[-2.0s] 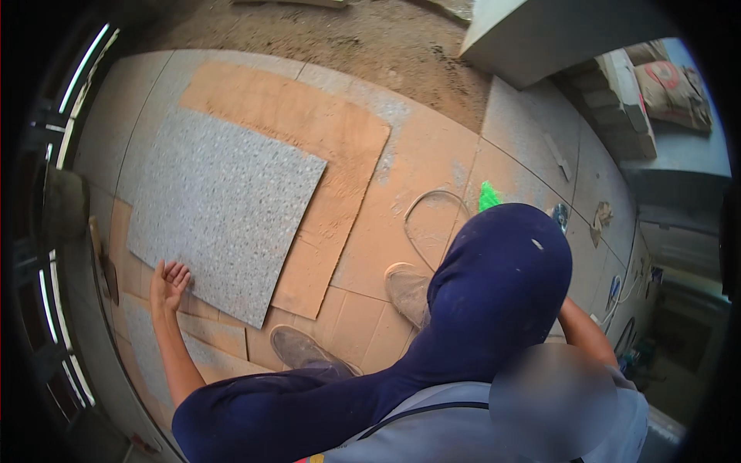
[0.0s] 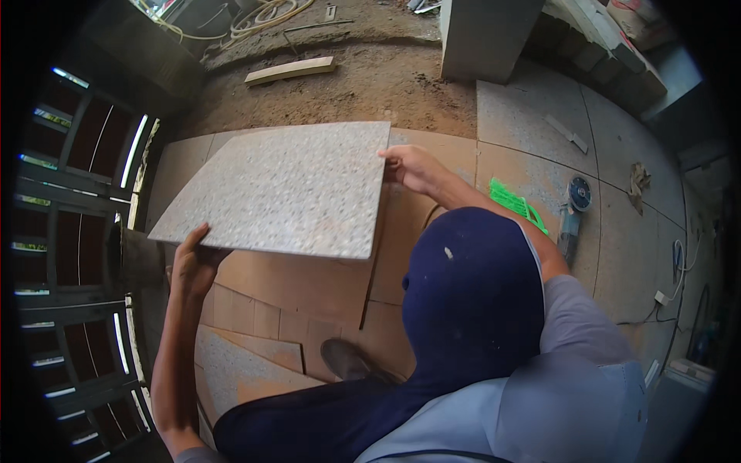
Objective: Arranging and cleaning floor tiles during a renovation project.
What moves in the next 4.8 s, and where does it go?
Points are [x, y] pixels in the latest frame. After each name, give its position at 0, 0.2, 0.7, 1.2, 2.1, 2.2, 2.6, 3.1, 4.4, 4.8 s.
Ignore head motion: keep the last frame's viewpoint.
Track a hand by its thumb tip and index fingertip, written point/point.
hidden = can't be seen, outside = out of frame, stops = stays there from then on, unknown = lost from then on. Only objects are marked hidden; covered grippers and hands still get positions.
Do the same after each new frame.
large grey speckled tile: [295, 188] [347, 113] [385, 107] [385, 107] [391, 115] [389, 114] [389, 116] [378, 108] [361, 112] [367, 116]
scored plywood board: [303, 278] [303, 278] [303, 278] [303, 278] [303, 278] [303, 278] [303, 278] [303, 278] [275, 212] [240, 190]
left hand: [199, 213]/[210, 206] [274, 137]/[280, 136] [346, 142]/[349, 140] [343, 147]/[345, 144] [344, 158]/[345, 156] [342, 159]/[343, 157] [343, 154]/[343, 153] [351, 147]/[352, 145] [234, 265]/[246, 263] [197, 244]/[202, 241]
right hand: [379, 141]/[372, 144] [427, 103]/[421, 106] [470, 105]/[474, 118] [464, 100]/[468, 111] [464, 103]/[471, 115] [467, 108]/[476, 118] [502, 182]/[507, 167] [398, 159]/[387, 140] [395, 148]/[377, 137] [406, 156]/[386, 144]

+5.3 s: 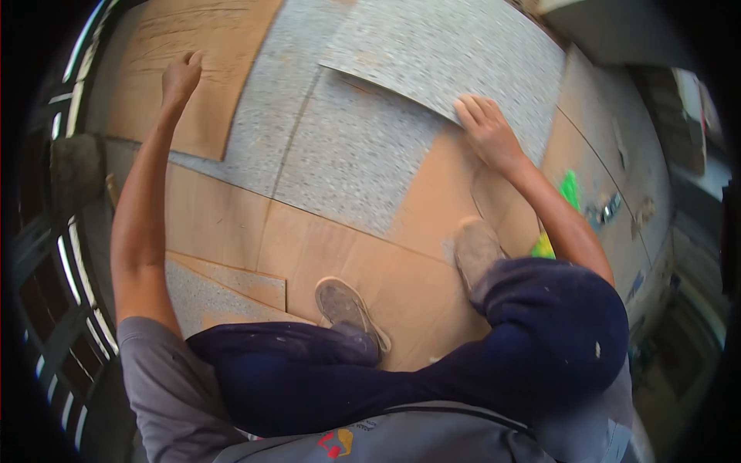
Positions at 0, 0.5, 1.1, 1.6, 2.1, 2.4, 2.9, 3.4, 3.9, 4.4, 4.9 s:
large grey speckled tile: [457, 58] [456, 75] [455, 48] [447, 46] [474, 58] [466, 58] [451, 83] [434, 120] [435, 121] [429, 124] [377, 117]
green and yellow broom head: [558, 214] [558, 214] [570, 239] [562, 258] [561, 266] stops
grinder power cord: [477, 185] [477, 185] [510, 210] [517, 268] stops
left hand: [202, 50]/[193, 52] [323, 47]/[320, 57] [300, 43]/[307, 51] [302, 55]/[301, 63] [327, 45]/[313, 47] [342, 34]/[324, 39] [288, 43]/[292, 60] [261, 104]/[269, 114] [260, 112]/[266, 118] [272, 102]/[271, 109] [272, 80]/[261, 89]
right hand: [472, 123]/[461, 103] [472, 148]/[477, 131] [492, 233]/[495, 232] [526, 255]/[525, 258] [536, 135]/[534, 146] [533, 128]/[532, 142] [526, 152]/[525, 167] [505, 193]/[503, 207] [505, 200]/[504, 212] [500, 195]/[501, 208] [503, 204]/[506, 209]

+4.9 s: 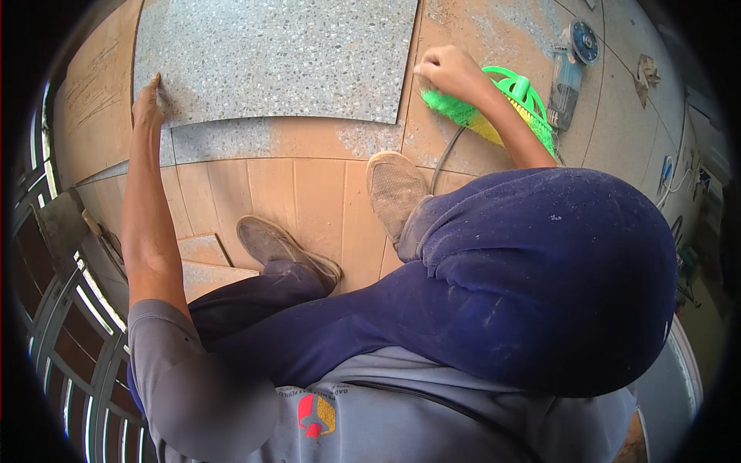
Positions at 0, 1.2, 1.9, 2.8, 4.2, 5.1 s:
large grey speckled tile: [278, 49] [294, 29] [291, 25] [294, 24] [340, 55] [369, 69]
left hand: [161, 71]/[163, 81] [163, 81]/[168, 90] [162, 85]/[166, 92] [175, 85]/[169, 92] [178, 121]/[178, 125] [176, 128]/[177, 130]
right hand: [420, 69]/[432, 76] outside outside [404, 42]/[419, 54] outside outside

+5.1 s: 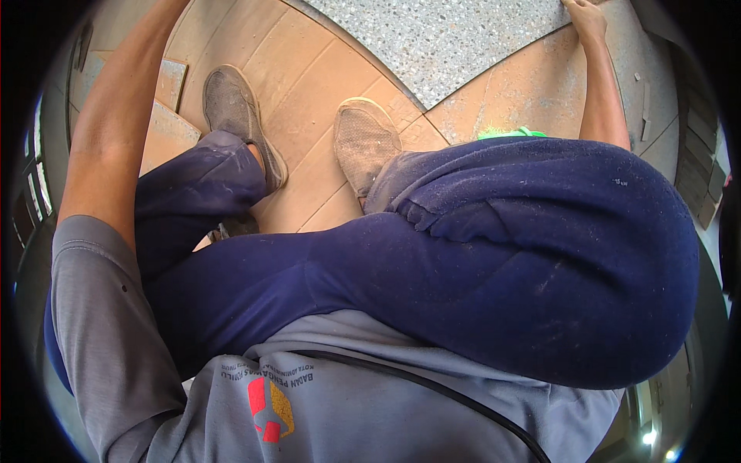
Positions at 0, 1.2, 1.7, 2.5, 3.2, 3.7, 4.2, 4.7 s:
large grey speckled tile: [446, 35] outside outside [456, 29] [446, 46] [444, 50] [447, 50] [437, 40]
right hand: outside/[573, 7] [530, 29]/[534, 46] [529, 29]/[533, 46] [506, 45]/[509, 62] [500, 46]/[501, 60] stops

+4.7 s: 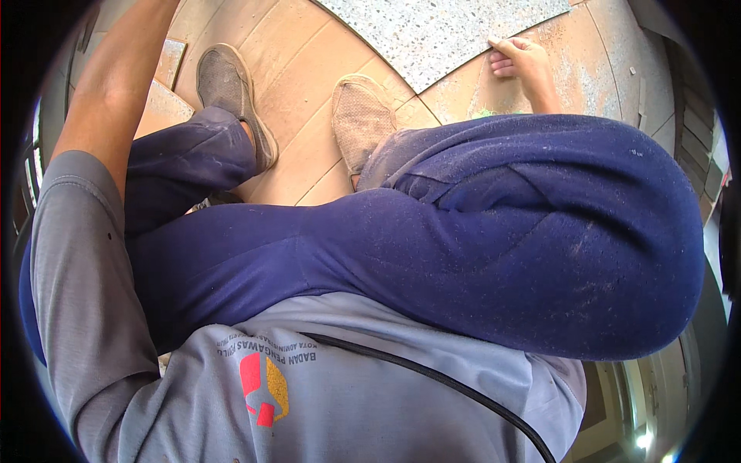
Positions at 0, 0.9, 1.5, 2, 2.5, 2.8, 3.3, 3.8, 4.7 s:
large grey speckled tile: [438, 29] outside outside outside outside outside outside outside outside
right hand: [500, 38]/[501, 48] [558, 3]/outside [564, 17]/[558, 11] [564, 17]/[563, 13] [569, 18]/[568, 16] [568, 17]/[567, 15] [567, 16]/[566, 14] [569, 17]/[567, 15] outside

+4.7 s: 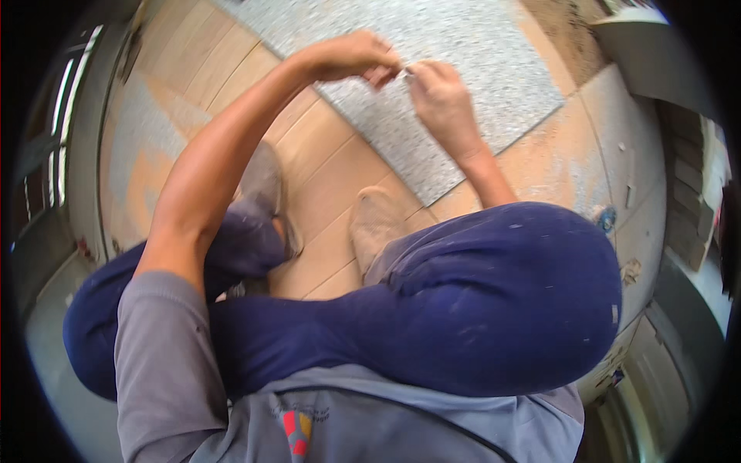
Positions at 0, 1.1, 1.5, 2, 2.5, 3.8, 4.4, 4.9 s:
large grey speckled tile: [446, 81] [442, 80] [457, 119] [456, 122] [445, 118] [444, 112] [441, 110] hidden
small marker pen: [405, 71] [450, 165] [434, 194] [419, 197] hidden hidden hidden hidden
left hand: [407, 65]/[394, 76] [388, 164]/[422, 152] [395, 168]/[421, 152] [402, 123]/[414, 101] [379, 47]/[379, 33] [346, 22]/[343, 16] [337, 19]/[336, 12] unknown
right hand: [419, 79]/[415, 66] [448, 168]/[445, 158] [429, 191]/[429, 185] [415, 195]/[417, 193] [404, 185]/[408, 188] [394, 172]/[396, 174] [390, 169]/[394, 174] [387, 164]/[389, 167]

